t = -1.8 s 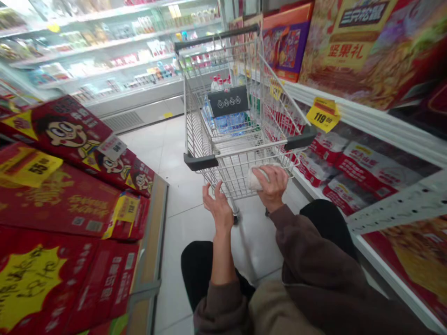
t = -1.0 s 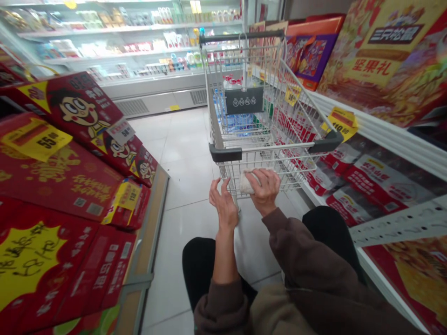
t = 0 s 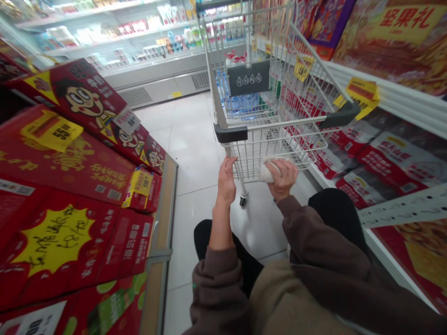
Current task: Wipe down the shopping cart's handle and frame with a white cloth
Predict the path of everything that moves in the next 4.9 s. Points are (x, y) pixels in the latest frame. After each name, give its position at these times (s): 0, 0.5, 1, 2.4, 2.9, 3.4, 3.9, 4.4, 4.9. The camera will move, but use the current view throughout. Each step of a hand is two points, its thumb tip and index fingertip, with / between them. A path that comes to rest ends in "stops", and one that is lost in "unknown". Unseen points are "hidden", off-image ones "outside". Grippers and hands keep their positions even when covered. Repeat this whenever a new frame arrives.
white cloth: (270, 172) (243, 179) (248, 175) (287, 167) (302, 169) (316, 161) (331, 154) (327, 149) (325, 114)
metal shopping cart: (264, 95) (272, 96) (276, 96) (281, 92) (280, 92) (280, 92) (277, 92) (276, 93) (287, 95)
left hand: (226, 168)/(237, 159) (228, 170)/(240, 160) (238, 170)/(247, 161) (273, 162)/(271, 152) (272, 161)/(270, 152) (273, 161)/(270, 151) (272, 161)/(269, 152) (271, 162)/(269, 153) (237, 110)/(237, 130)
right hand: (269, 170)/(266, 164) (245, 176)/(239, 172) (250, 174)/(244, 171) (289, 166)/(285, 162) (305, 165)/(300, 160) (314, 160)/(312, 154) (328, 159)/(330, 150) (327, 154)/(333, 141) (331, 123)/(324, 103)

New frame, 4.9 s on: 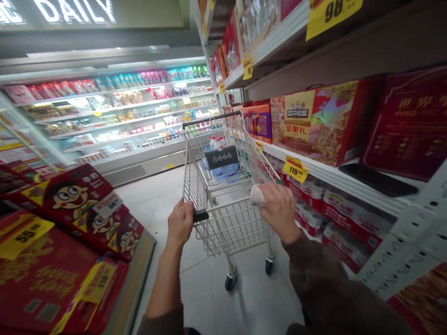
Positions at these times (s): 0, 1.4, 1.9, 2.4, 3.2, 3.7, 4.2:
white cloth: (259, 195) (276, 196) (285, 181) (274, 189) (254, 204) (266, 181) (272, 198)
metal shopping cart: (228, 186) (229, 182) (201, 201) (177, 219) (158, 224) (168, 214) (172, 213)
left hand: (191, 203)/(196, 216) (257, 213)/(257, 227) (234, 208)/(226, 204) (202, 205)/(197, 214) (209, 204)/(204, 211) (204, 190)/(199, 201) (209, 194)/(200, 206)
right hand: (266, 201)/(255, 188) (274, 197)/(270, 191) (284, 186)/(278, 177) unknown

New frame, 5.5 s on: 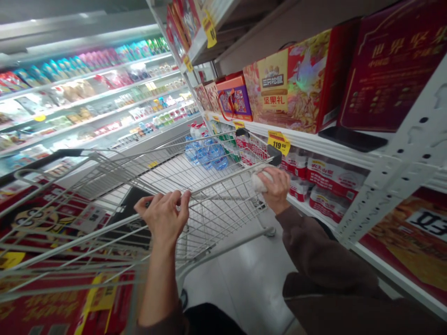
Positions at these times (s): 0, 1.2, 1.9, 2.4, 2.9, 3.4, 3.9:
white cloth: (261, 181) (266, 197) (275, 179) (285, 177) (282, 181) (282, 178) (283, 181)
metal shopping cart: (168, 203) (168, 204) (170, 202) (167, 202) (169, 202) (172, 202) (178, 200)
left hand: (188, 193)/(181, 209) (184, 198)/(178, 212) (182, 201)/(176, 216) (182, 202)/(175, 218) (182, 202)/(177, 215) (270, 200)/(271, 182) (264, 204)/(263, 187)
right hand: (262, 181)/(256, 177) (265, 196)/(260, 189) (273, 183)/(271, 174) (281, 181)/(281, 172) (281, 184)/(280, 176) (277, 184)/(278, 175) (282, 187)/(279, 179)

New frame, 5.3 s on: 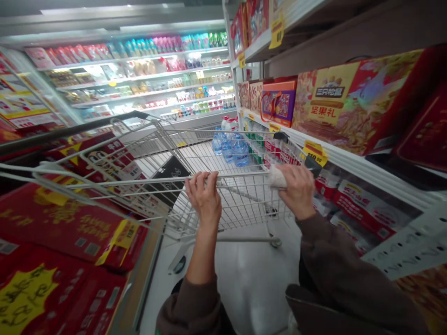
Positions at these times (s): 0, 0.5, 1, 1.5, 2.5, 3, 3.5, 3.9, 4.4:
white cloth: (278, 177) (255, 182) (238, 183) (257, 179) (240, 178) (217, 186) (206, 188) (156, 210) (154, 222)
metal shopping cart: (196, 186) (198, 188) (196, 192) (198, 196) (198, 195) (189, 197) (185, 203) (174, 205) (170, 208)
left hand: (217, 181)/(222, 172) (208, 182)/(212, 175) (196, 183)/(197, 179) (181, 189)/(180, 187) (178, 200)/(181, 182) (149, 225)/(163, 186) (112, 250)/(129, 198) (91, 266)/(113, 201) (73, 273)/(105, 205)
right hand: (283, 184)/(275, 167) (263, 190)/(254, 171) (248, 190)/(240, 172) (262, 183)/(260, 169) (242, 184)/(234, 168) (223, 192)/(211, 174) (211, 195)/(199, 177) (169, 216)/(146, 215) (151, 226)/(137, 221)

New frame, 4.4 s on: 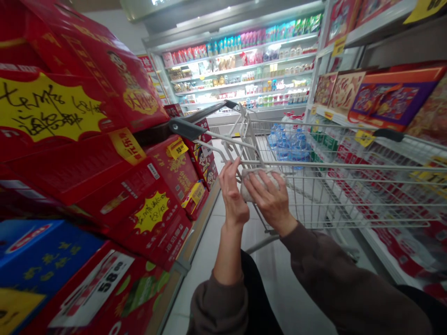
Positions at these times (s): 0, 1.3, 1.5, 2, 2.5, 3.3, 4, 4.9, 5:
white cloth: (254, 186) (282, 182) (285, 190) (303, 177) (299, 179) (322, 187) (360, 202) (395, 209) (397, 207)
metal shopping cart: (297, 177) (304, 171) (306, 172) (312, 167) (316, 168) (321, 169) (323, 177) (334, 179) (339, 179)
left hand: (233, 197)/(239, 160) (262, 193)/(265, 168) (278, 192)/(281, 170) (306, 169)/(306, 154) (305, 162)/(309, 161) (334, 165)/(333, 165) (330, 164)/(329, 171) (386, 172)/(377, 178) (400, 170)/(386, 177)
right hand: (251, 189)/(243, 181) (287, 191)/(277, 180) (292, 190)/(281, 180) (303, 183)/(297, 174) (304, 182)/(296, 173) (328, 188)/(320, 178) (359, 203)/(351, 190) (391, 211)/(389, 197) (397, 211)/(396, 197)

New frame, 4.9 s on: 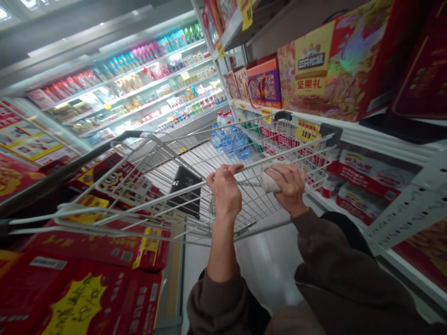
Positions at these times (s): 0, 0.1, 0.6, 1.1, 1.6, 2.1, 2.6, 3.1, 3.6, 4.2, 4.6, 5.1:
white cloth: (273, 179) (274, 177) (283, 172) (300, 177) (315, 166) (326, 159) (331, 164) (337, 161) (325, 161) (303, 173) (280, 179) (276, 182)
metal shopping cart: (210, 188) (212, 187) (216, 181) (224, 178) (229, 173) (239, 167) (242, 167) (248, 164) (238, 168) (231, 174) (225, 176) (217, 183)
left hand: (229, 171)/(247, 166) (235, 165)/(251, 163) (262, 159)/(271, 157) (274, 158)/(278, 155) (296, 151)/(296, 150) (313, 137)/(305, 150) (338, 134)/(330, 140) (311, 163)/(307, 151) (293, 179)/(286, 166) (272, 186)/(266, 172) (257, 188)/(253, 175) (246, 193)/(244, 179)
right hand: (274, 181)/(265, 173) (277, 178)/(269, 170) (289, 173)/(280, 166) (304, 173)/(295, 166) (320, 170)/(311, 158) (331, 165)/(325, 152) (337, 167)/(333, 152) (338, 172)/(340, 151) (327, 170)/(327, 152) (306, 176)/(298, 163) (288, 180)/(281, 166) (286, 180)/(278, 169)

